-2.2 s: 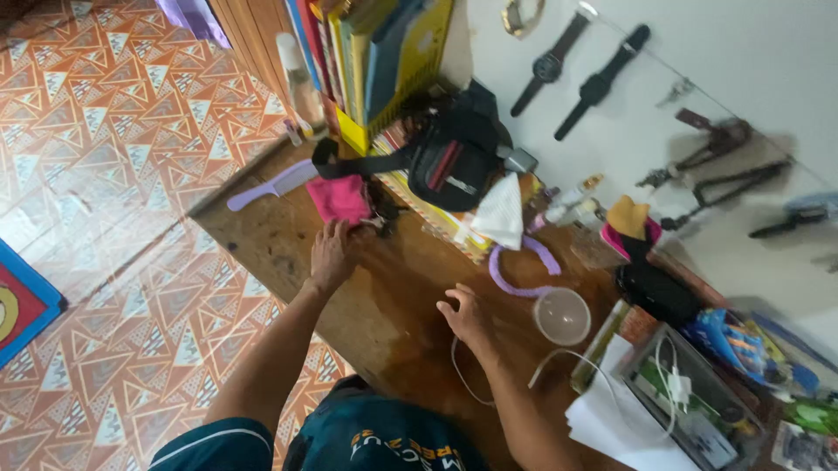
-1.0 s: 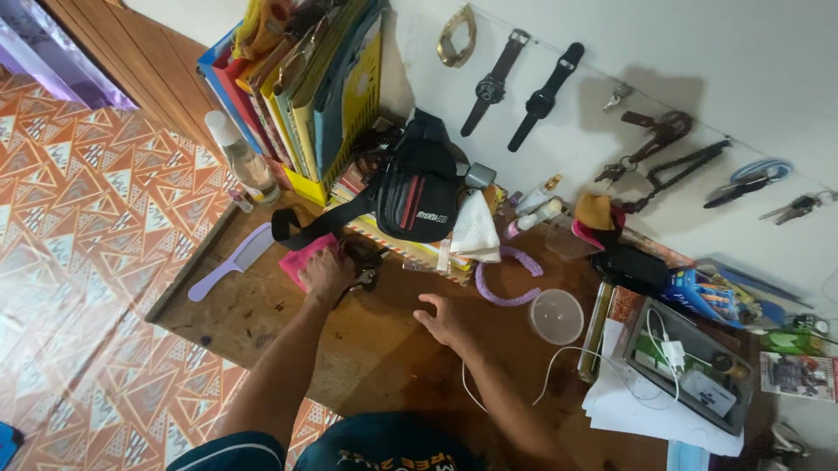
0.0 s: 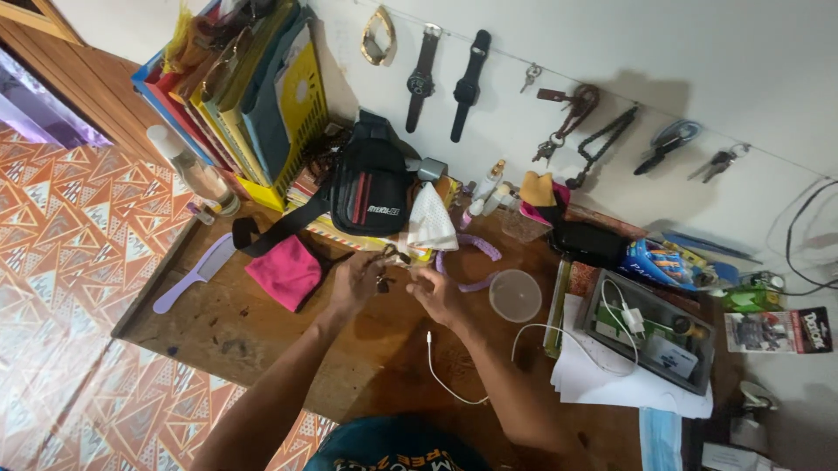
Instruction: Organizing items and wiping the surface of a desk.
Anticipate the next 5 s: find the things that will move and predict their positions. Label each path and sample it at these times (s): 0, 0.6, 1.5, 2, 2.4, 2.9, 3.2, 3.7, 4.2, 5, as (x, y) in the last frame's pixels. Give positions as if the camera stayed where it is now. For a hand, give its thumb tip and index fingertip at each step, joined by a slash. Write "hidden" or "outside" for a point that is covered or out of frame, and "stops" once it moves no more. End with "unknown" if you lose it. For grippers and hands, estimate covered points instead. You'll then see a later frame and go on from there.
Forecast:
key bunch with olive strap: (389, 263) (464, 225) (511, 152) (529, 99) (530, 97) (533, 102) (531, 103) stops
left hand: (379, 263)/(384, 258) (464, 220)/(463, 225) (519, 130)/(515, 132) (546, 73)/(540, 71) (548, 65)/(535, 72) (551, 67)/(548, 60) (546, 71)/(542, 62) (549, 75)/(543, 65) (604, 92)/(604, 83) (597, 98)/(604, 86)
right hand: (408, 287)/(414, 271) (475, 230)/(488, 198) (522, 148)/(522, 139) (547, 106)/(549, 100) (547, 107)/(549, 102) (613, 97)/(620, 87) (605, 97)/(609, 92) (606, 96)/(607, 89) (610, 90)/(613, 87) (605, 97)/(616, 88)

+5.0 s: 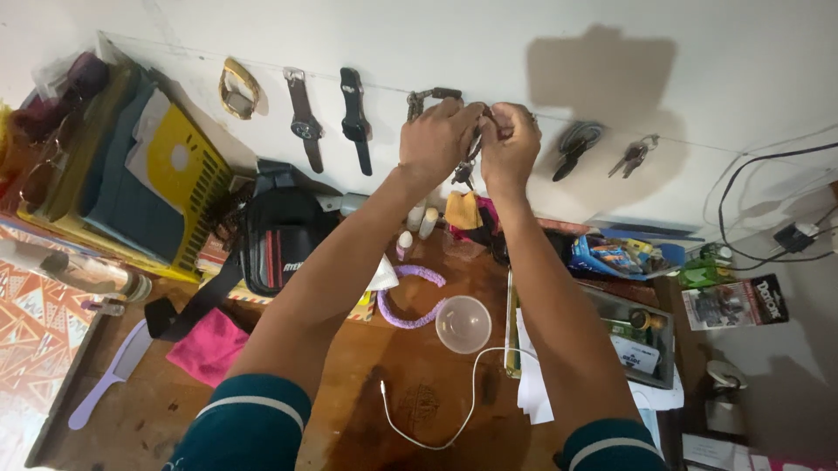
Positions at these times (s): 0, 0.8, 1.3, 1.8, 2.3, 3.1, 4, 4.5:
pink fabric pouch: (208, 347) (208, 347) (208, 347) (221, 346) (287, 369) stops
left hand: (474, 122)/(479, 108) (364, 220)/(353, 206) (245, 289)/(234, 283) (260, 367)/(228, 345) (212, 355)/(186, 341) (189, 311)/(185, 313) (230, 248)/(208, 225) (283, 224)/(240, 191)
right hand: (485, 118)/(493, 107) (485, 176)/(499, 166) (388, 298)/(391, 294) (369, 349)/(370, 344) (344, 361)/(347, 359) (345, 352)/(346, 350) (356, 342)/(358, 341) (353, 339)/(356, 338)

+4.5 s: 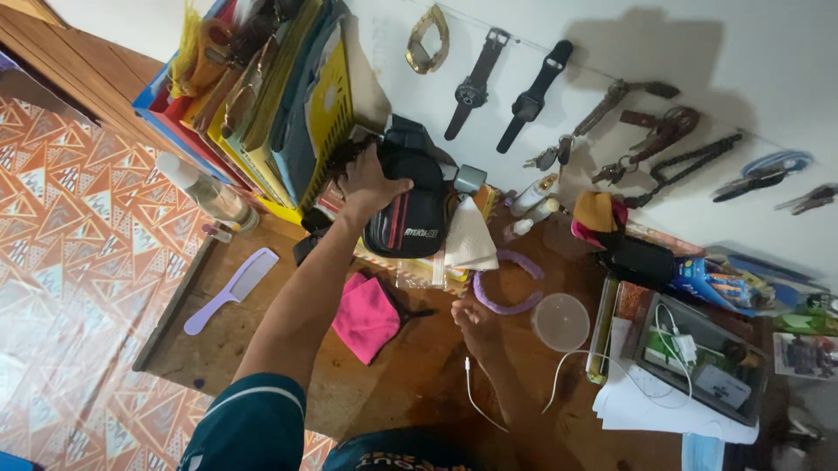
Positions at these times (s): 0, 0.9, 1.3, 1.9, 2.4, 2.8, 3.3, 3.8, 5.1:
pink fabric pouch: (367, 317) (367, 317) (367, 317) (367, 317) (367, 317) (367, 317) (367, 317) (367, 317) (396, 328)
black sling bag with red stripe: (406, 200) (381, 235) (385, 277) (403, 317) (401, 329) (393, 319) (385, 312) (332, 290) (270, 293)
left hand: (411, 182)/(371, 139) (381, 241)/(376, 235) (385, 308)/(383, 296) (403, 371)/(398, 345) (402, 385)/(397, 359) (395, 377)/(393, 356) (381, 351)/(358, 307) (304, 302)/(295, 286) (266, 265)/(251, 255)
right hand: (454, 309)/(453, 308) (462, 319)/(459, 316) (446, 323)/(447, 309) (438, 361)/(438, 348) (426, 358)/(421, 345) (403, 327)/(401, 302) (384, 323)/(390, 319) (414, 293)/(415, 283) (406, 350)/(415, 347)

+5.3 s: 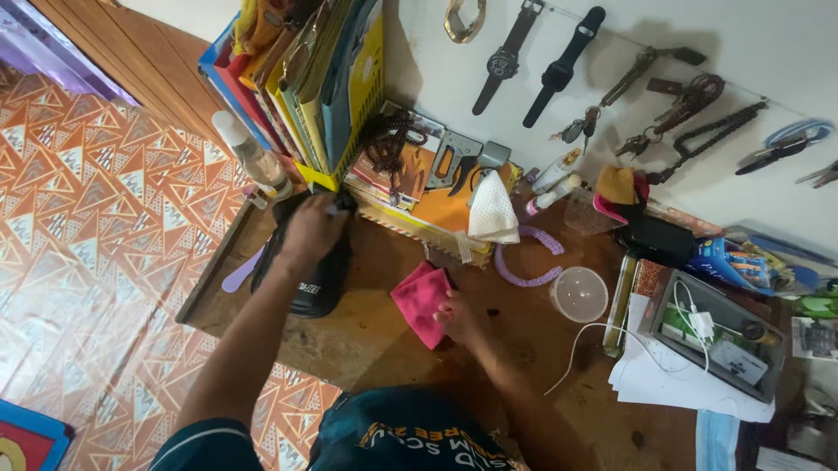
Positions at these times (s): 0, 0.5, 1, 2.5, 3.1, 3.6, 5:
pink fabric pouch: (423, 302) (420, 302) (421, 309) (446, 340) stops
dark brown bead necklace: (386, 141) (394, 125) (390, 135) (447, 255) (409, 265) (423, 297) (379, 238)
left hand: (344, 215)/(331, 193) (402, 176)/(390, 116) (392, 139)/(388, 128) (443, 243)/(440, 253) (356, 222)/(363, 238) (424, 289)/(425, 289) (307, 189)/(318, 194)
right hand: (436, 317)/(449, 318) (436, 322)/(440, 307) (439, 320)/(441, 307) (458, 239)/(454, 244) (442, 294)/(440, 290) (424, 272)/(423, 258) (463, 299)/(463, 284)

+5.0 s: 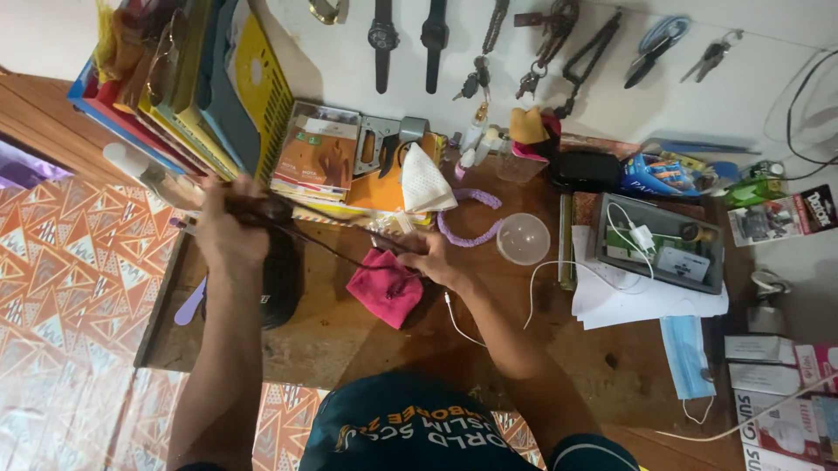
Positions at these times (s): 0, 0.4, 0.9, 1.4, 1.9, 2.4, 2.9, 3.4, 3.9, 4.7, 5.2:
dark brown bead necklace: (308, 220) (372, 255) (390, 255) (396, 243) (340, 239) (379, 275) (336, 254) (369, 279) (371, 287) (317, 254) (315, 256)
white knitted cloth: (424, 181) (424, 181) (424, 181) (424, 181) (424, 181) (424, 181) (424, 181) (424, 181) (424, 181) (415, 179) (361, 242)
left hand: (207, 178)/(219, 181) (358, 240)/(367, 239) (389, 269)/(399, 258) (396, 269)/(395, 216) (322, 210)/(322, 185) (385, 280)/(387, 248) (303, 220)/(298, 201) (379, 296)/(379, 243) (364, 296)/(358, 246) (330, 256)/(319, 236) (332, 255)/(317, 236)
right hand: (400, 258)/(399, 245) (360, 246)/(359, 237) (391, 278)/(378, 241) (400, 238)/(410, 226) (399, 285)/(402, 290) (378, 263)/(378, 255) (393, 280)/(391, 279) (377, 279)/(366, 263) (377, 290)/(370, 284) (418, 186)/(432, 174) (372, 243)/(361, 227)

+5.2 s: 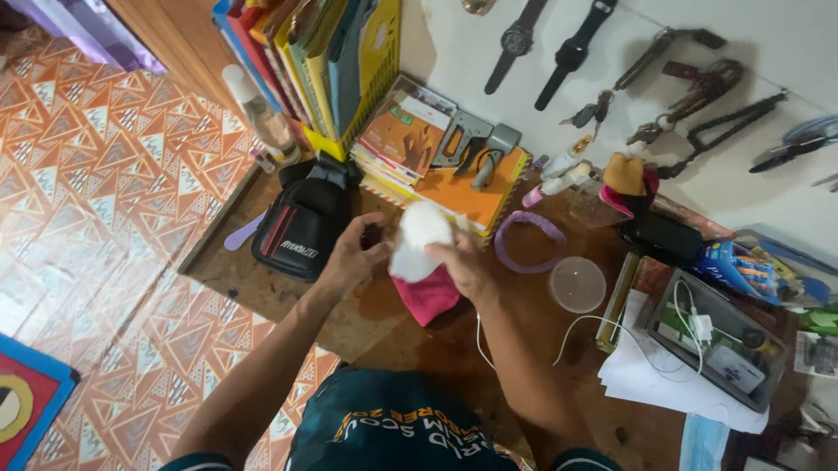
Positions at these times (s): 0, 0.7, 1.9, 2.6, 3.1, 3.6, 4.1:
pink fabric pouch: (427, 294) (427, 294) (427, 294) (427, 294) (420, 287) stops
black sling bag with red stripe: (304, 224) (304, 224) (391, 158) (439, 151) stops
dark brown bead necklace: (373, 239) (329, 272) (277, 245) (344, 225) (376, 212) (330, 219) (334, 222)
white knitted cloth: (420, 241) (344, 286) (291, 261) (351, 240) (398, 239) (374, 239) (374, 239)
left hand: (390, 245)/(381, 220) (341, 284)/(339, 264) (285, 262)/(290, 238) (348, 245)/(351, 214) (391, 227)/(388, 205) (338, 218)/(315, 191) (340, 194)/(309, 171)
right hand: (432, 246)/(426, 226) (373, 233)/(373, 232) (415, 175)/(420, 155) (456, 176)/(493, 164) (446, 273)/(457, 260) (433, 317)/(442, 299) (434, 324)/(454, 298)

